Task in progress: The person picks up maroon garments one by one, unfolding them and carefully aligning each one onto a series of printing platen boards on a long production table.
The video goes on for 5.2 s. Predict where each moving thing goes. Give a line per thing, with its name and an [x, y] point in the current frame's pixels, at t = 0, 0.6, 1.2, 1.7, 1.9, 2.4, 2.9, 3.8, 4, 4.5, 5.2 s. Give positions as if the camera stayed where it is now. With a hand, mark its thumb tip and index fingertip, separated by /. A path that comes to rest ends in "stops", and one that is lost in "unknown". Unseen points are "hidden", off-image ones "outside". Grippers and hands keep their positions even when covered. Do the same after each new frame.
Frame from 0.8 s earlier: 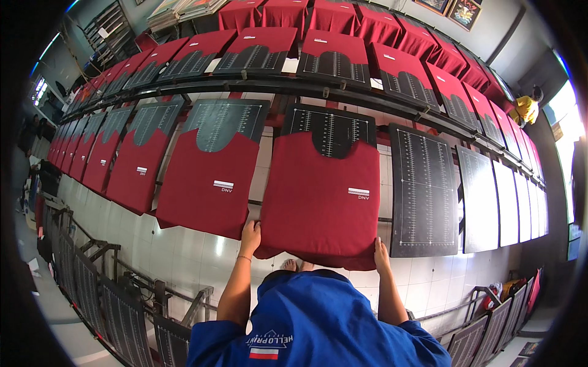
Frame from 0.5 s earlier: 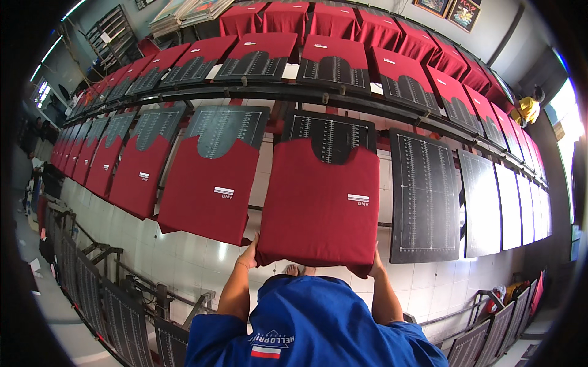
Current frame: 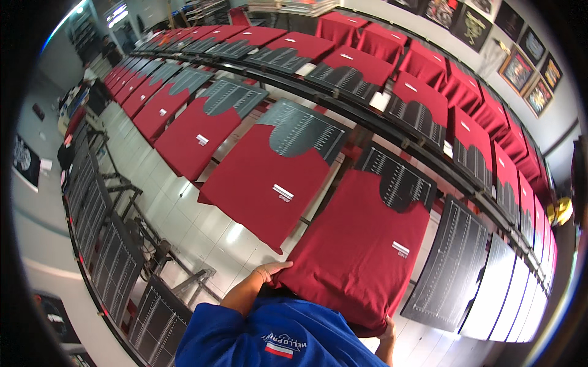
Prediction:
maroon garment with white logo: [356, 248] [317, 202] [213, 162] [212, 171] [243, 187] [261, 196] [269, 180] [156, 112] [142, 108] [134, 85] [186, 147]
left hand: [288, 262]/[292, 269] [193, 164]/[209, 162] [157, 101]/[170, 91] [162, 152]/[174, 145] [184, 193]/[193, 190] [186, 215]/[192, 213] [216, 166]/[227, 176] [133, 94]/[141, 86] [137, 77]/[144, 74] [122, 73]/[127, 70] [142, 163]/[147, 162]
right hand: [389, 315]/[379, 310] [369, 239]/[371, 232] [364, 175]/[373, 166] [319, 237]/[327, 226] [290, 262]/[293, 258] [281, 282]/[283, 280] [309, 227]/[297, 227] [198, 219]/[224, 203] [183, 123]/[198, 117] [160, 86]/[171, 84] [186, 216]/[191, 216]

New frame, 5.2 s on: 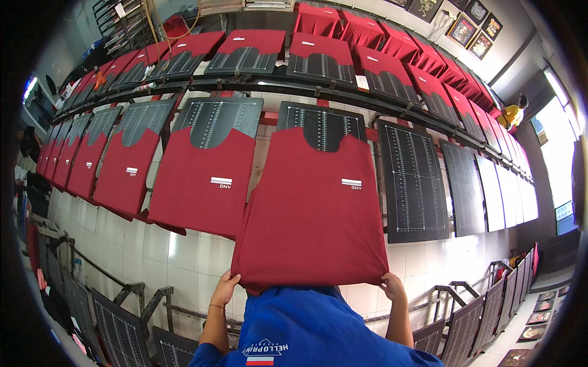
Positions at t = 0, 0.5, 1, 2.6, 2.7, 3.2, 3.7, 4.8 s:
maroon garment with white logo: [312, 213] [319, 190] [320, 205] [373, 202] [374, 187] [367, 191] [369, 184] [355, 191]
left hand: [241, 274]/[243, 265] [255, 211]/[256, 207] [242, 265]/[245, 257] [296, 236]/[294, 229] [295, 241]/[290, 235] [302, 233]/[297, 231] [296, 231]/[298, 235] [254, 235]/[251, 233]
right hand: [383, 276]/[381, 272] [375, 221]/[367, 221] [377, 264]/[369, 261] [419, 245]/[416, 242] [409, 255]/[409, 253] [404, 247]/[407, 245] [402, 249]/[402, 248] [409, 256]/[414, 257]

